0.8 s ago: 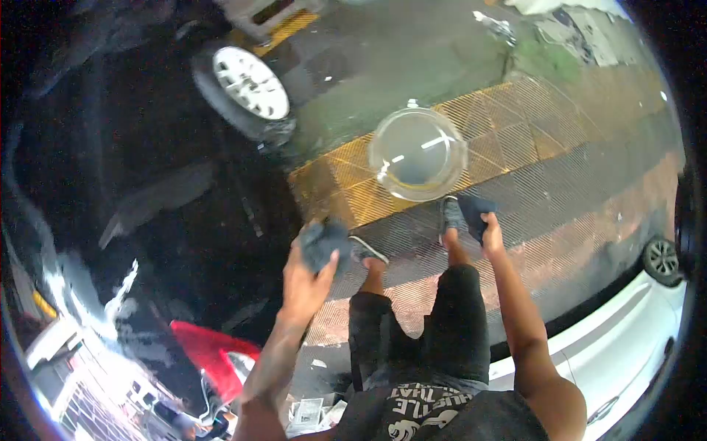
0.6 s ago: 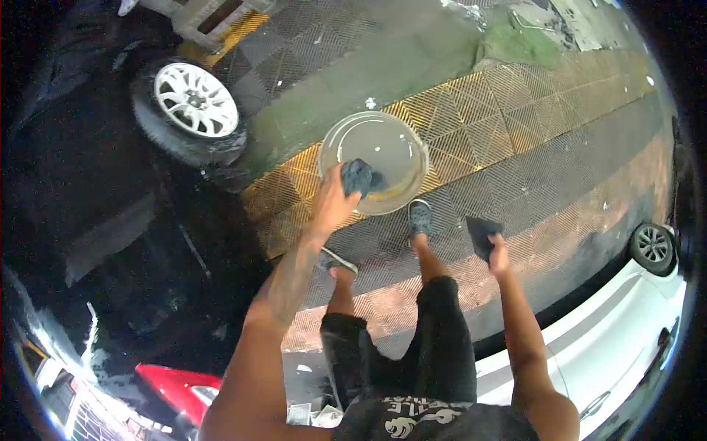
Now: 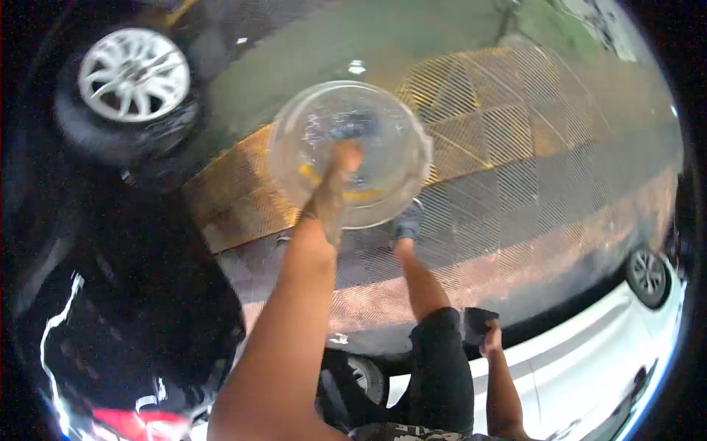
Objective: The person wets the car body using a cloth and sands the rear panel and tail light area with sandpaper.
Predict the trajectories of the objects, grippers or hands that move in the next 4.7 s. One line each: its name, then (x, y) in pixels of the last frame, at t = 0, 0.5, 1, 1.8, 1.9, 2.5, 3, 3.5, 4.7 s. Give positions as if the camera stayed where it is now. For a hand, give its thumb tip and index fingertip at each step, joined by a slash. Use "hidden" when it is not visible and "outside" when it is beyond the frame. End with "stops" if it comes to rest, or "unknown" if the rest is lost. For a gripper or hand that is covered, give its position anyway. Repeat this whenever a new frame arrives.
dark grey cloth: (352, 128) outside hidden hidden hidden hidden hidden hidden hidden
dark sandpaper sheet: (478, 326) (404, 267) (124, 423) (105, 405) (95, 387) (102, 402) (109, 398) (99, 401) (124, 414)
left hand: (358, 153)/(352, 149) outside unknown
right hand: (492, 316)/(481, 318) (405, 286)/(401, 277) (140, 440)/(113, 414) (112, 417)/(87, 389) (98, 395)/(74, 369) (125, 420)/(93, 404) (131, 419)/(101, 399) (126, 423)/(96, 403) (129, 423)/(103, 395)

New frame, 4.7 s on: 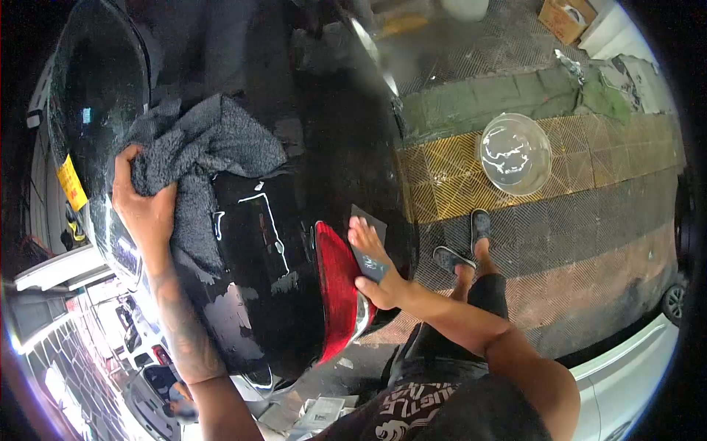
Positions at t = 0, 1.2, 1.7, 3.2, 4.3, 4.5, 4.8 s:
dark sandpaper sheet: (369, 243) (366, 162) (376, 248) (393, 175) (376, 162) (359, 189) (348, 203)
right hand: (352, 267)/(345, 215) (351, 203)/(348, 159) (360, 267)/(359, 220) (374, 211)/(383, 178) (361, 185)/(365, 148) (340, 205)/(344, 155) (330, 225)/(331, 167)

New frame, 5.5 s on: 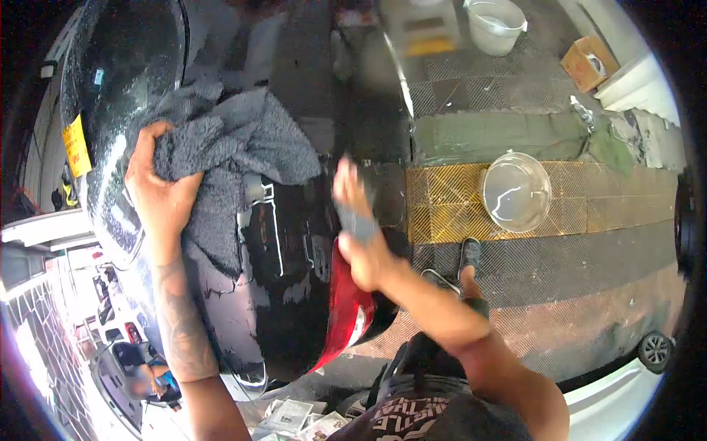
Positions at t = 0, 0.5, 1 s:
dark sandpaper sheet: (356, 212) (363, 171) (361, 147)
right hand: (342, 223)/(342, 166) (346, 183)/(351, 134) (345, 166)/(346, 120)

